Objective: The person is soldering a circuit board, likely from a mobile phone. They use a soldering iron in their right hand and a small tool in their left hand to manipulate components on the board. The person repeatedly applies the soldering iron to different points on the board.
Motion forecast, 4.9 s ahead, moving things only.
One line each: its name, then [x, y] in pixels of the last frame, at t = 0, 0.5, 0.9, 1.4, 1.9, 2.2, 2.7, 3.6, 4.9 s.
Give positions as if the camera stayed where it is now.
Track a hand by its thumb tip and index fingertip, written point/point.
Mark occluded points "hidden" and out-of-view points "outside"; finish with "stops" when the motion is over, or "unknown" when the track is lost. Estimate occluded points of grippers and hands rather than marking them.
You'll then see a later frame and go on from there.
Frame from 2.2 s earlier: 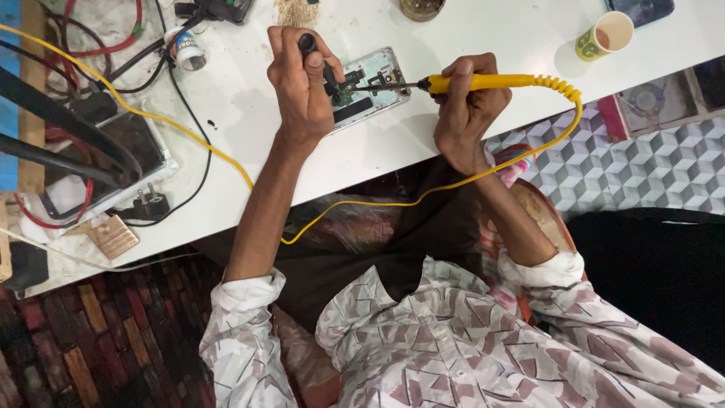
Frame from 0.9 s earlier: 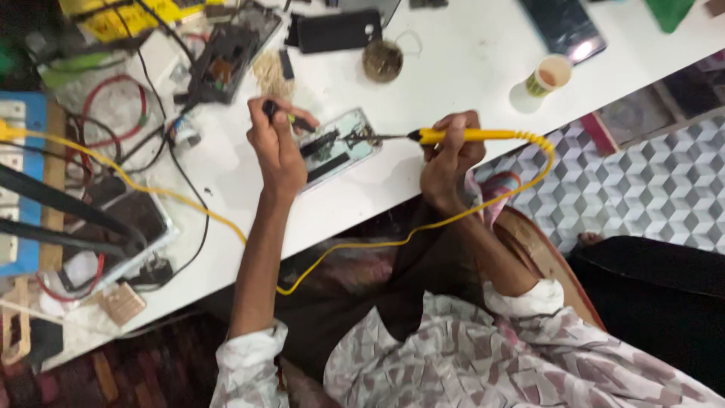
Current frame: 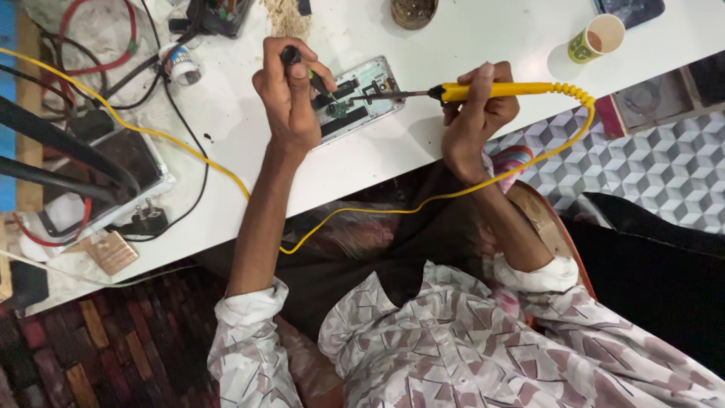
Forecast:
yellow soldering iron: [462, 92] [447, 95] [441, 94] [438, 96] [436, 96] [436, 94] [436, 92] [436, 95] [437, 71]
small black-handled screwdriver: [308, 73] [313, 78] [314, 81] [314, 84] [311, 84] [309, 82] [311, 83] [310, 83] [315, 87]
right hand: [490, 66]/[469, 84] [468, 71]/[447, 87] [463, 73]/[440, 87] [461, 73]/[441, 87] [458, 77]/[439, 89] [459, 72]/[440, 87] [459, 70]/[440, 85] [459, 74]/[440, 87] [407, 56]/[410, 83]

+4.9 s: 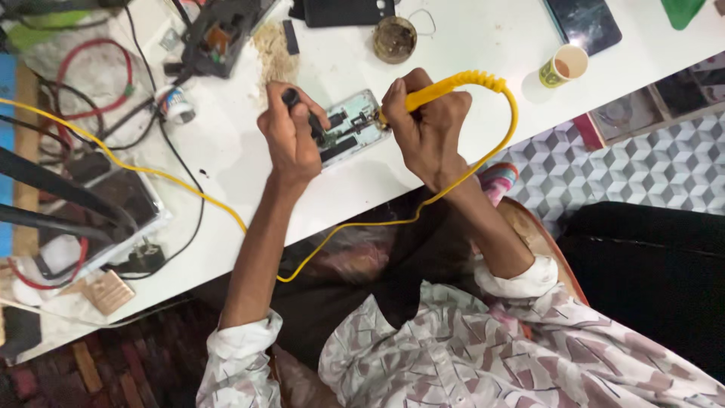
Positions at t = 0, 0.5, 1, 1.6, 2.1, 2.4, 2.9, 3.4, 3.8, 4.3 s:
yellow soldering iron: [421, 96] [405, 93] [403, 97] [407, 114] [411, 105] [387, 120] [392, 113] [396, 98] [405, 105] [413, 92]
small black-handled screwdriver: [307, 116] [313, 111] [314, 112] [316, 116] [316, 116] [316, 117] [317, 126] [316, 116] [318, 119] [319, 111]
left hand: [300, 104]/[304, 98] [309, 95]/[317, 96] [311, 97]/[315, 99] [313, 93]/[313, 98] [314, 100]/[310, 108] [314, 103]/[312, 108] [314, 110]/[312, 117] [313, 104]/[314, 109] [316, 105]/[316, 111] [319, 100]/[319, 107]
right hand: [393, 84]/[397, 108] [376, 83]/[386, 109] [374, 93]/[381, 113] [380, 93]/[386, 111] [385, 99]/[387, 109] [359, 115]/[373, 126] [365, 113]/[370, 116] [377, 99]/[374, 94] [375, 93]/[377, 102] [386, 86]/[382, 86]

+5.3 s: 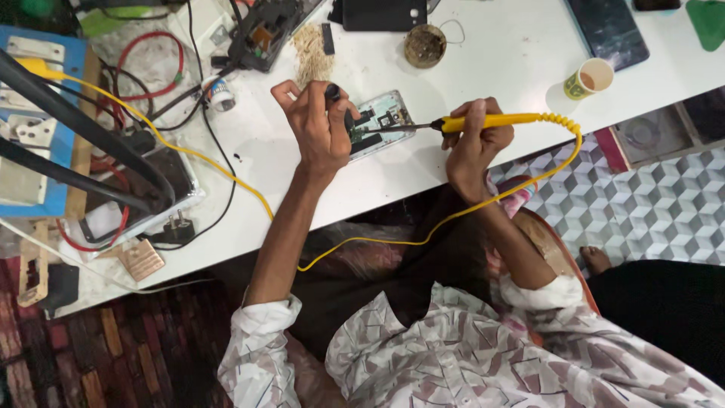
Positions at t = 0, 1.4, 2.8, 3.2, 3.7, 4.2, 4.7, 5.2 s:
yellow soldering iron: [460, 124] [451, 131] [448, 132] [447, 133] [446, 135] [432, 101] [398, 88] [453, 142]
right hand: [478, 106]/[458, 121] [463, 113]/[445, 127] [465, 115]/[447, 127] [465, 113]/[448, 125] [462, 116]/[444, 129] [403, 100]/[404, 107] [364, 84]/[377, 100] [433, 120]/[431, 123]

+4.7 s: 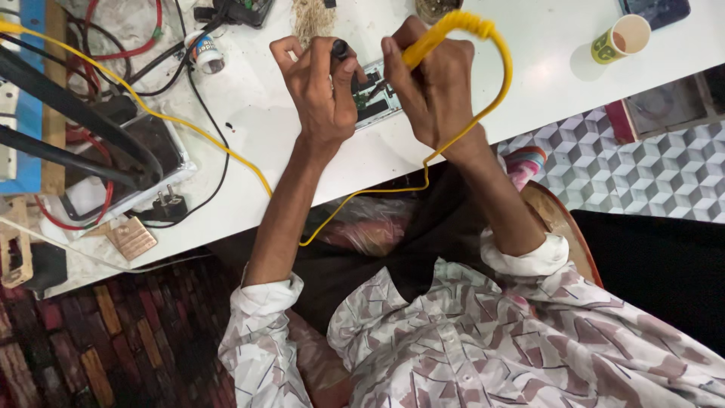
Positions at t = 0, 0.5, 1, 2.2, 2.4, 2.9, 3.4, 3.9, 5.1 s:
yellow soldering iron: [421, 48] [478, 114] [513, 38] [536, 42] [541, 84] [526, 115] [525, 111] [546, 109] [487, 90]
left hand: [350, 52]/[352, 55] [355, 47]/[353, 50] [355, 54]/[351, 57] [356, 57]/[351, 62] [359, 59]/[355, 65] [362, 60]/[357, 66] [354, 58]/[351, 61] [350, 56]/[348, 57] [330, 51]/[337, 46]
right hand: [383, 41]/[396, 61] [458, 87]/[454, 91] [490, 26]/[494, 20] [528, 47]/[541, 31] [555, 83]/[544, 75] [524, 103]/[528, 109] [516, 114]/[527, 98] [537, 108]/[546, 99] [502, 77]/[487, 88]

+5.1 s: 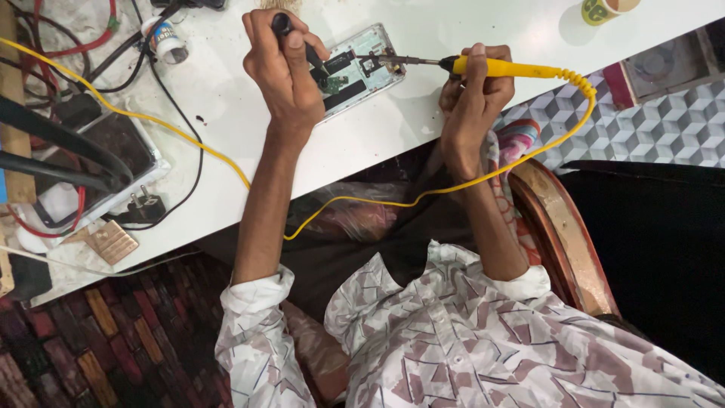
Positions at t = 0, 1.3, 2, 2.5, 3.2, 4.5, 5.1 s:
yellow soldering iron: [469, 66] [460, 72] [451, 67] [451, 65] [452, 65] [447, 70] [420, 43]
small black-handled screwdriver: [304, 48] [308, 60] stops
left hand: [292, 31]/[301, 24] [298, 37]/[302, 14] [298, 34]/[304, 16] [296, 32]/[304, 26] [293, 33]/[303, 26] [295, 29]/[299, 17] [295, 32]/[308, 38]
right hand: [484, 51]/[469, 64] [479, 46]/[460, 66] [468, 42]/[449, 62] [468, 42]/[450, 62] [470, 43]/[452, 63] [454, 44]/[439, 64] [402, 54]/[386, 33]

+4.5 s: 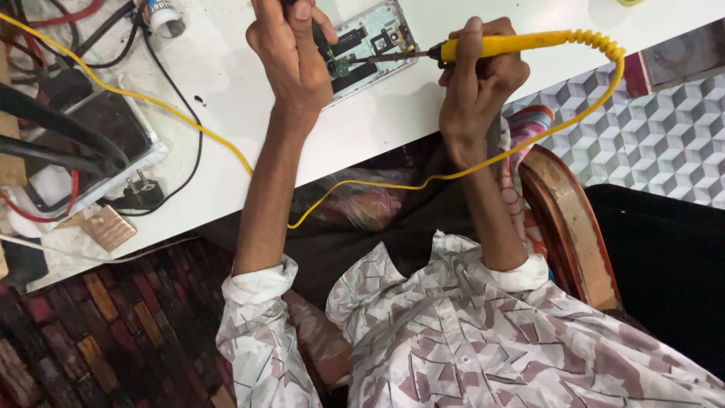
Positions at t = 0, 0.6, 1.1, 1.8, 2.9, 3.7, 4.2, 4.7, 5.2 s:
yellow soldering iron: [464, 49] [440, 17] [478, 44] [474, 51] outside [469, 51] [467, 53] [469, 73] [485, 53]
small black-handled screwdriver: [316, 29] [317, 35] [314, 35] [314, 27] [309, 18] [311, 26] [309, 15] [309, 27] [295, 18]
left hand: outside [301, 1]/[315, 9] [296, 5]/[310, 8] outside outside outside outside [299, 5]/[300, 5] [300, 6]/outside
right hand: [474, 19]/[455, 42] [419, 29]/[405, 4] [494, 15]/[476, 29] [492, 29]/[472, 40] outside [490, 24]/[471, 43] [483, 26]/[468, 47] [478, 55]/[463, 70] [507, 49]/[491, 48]

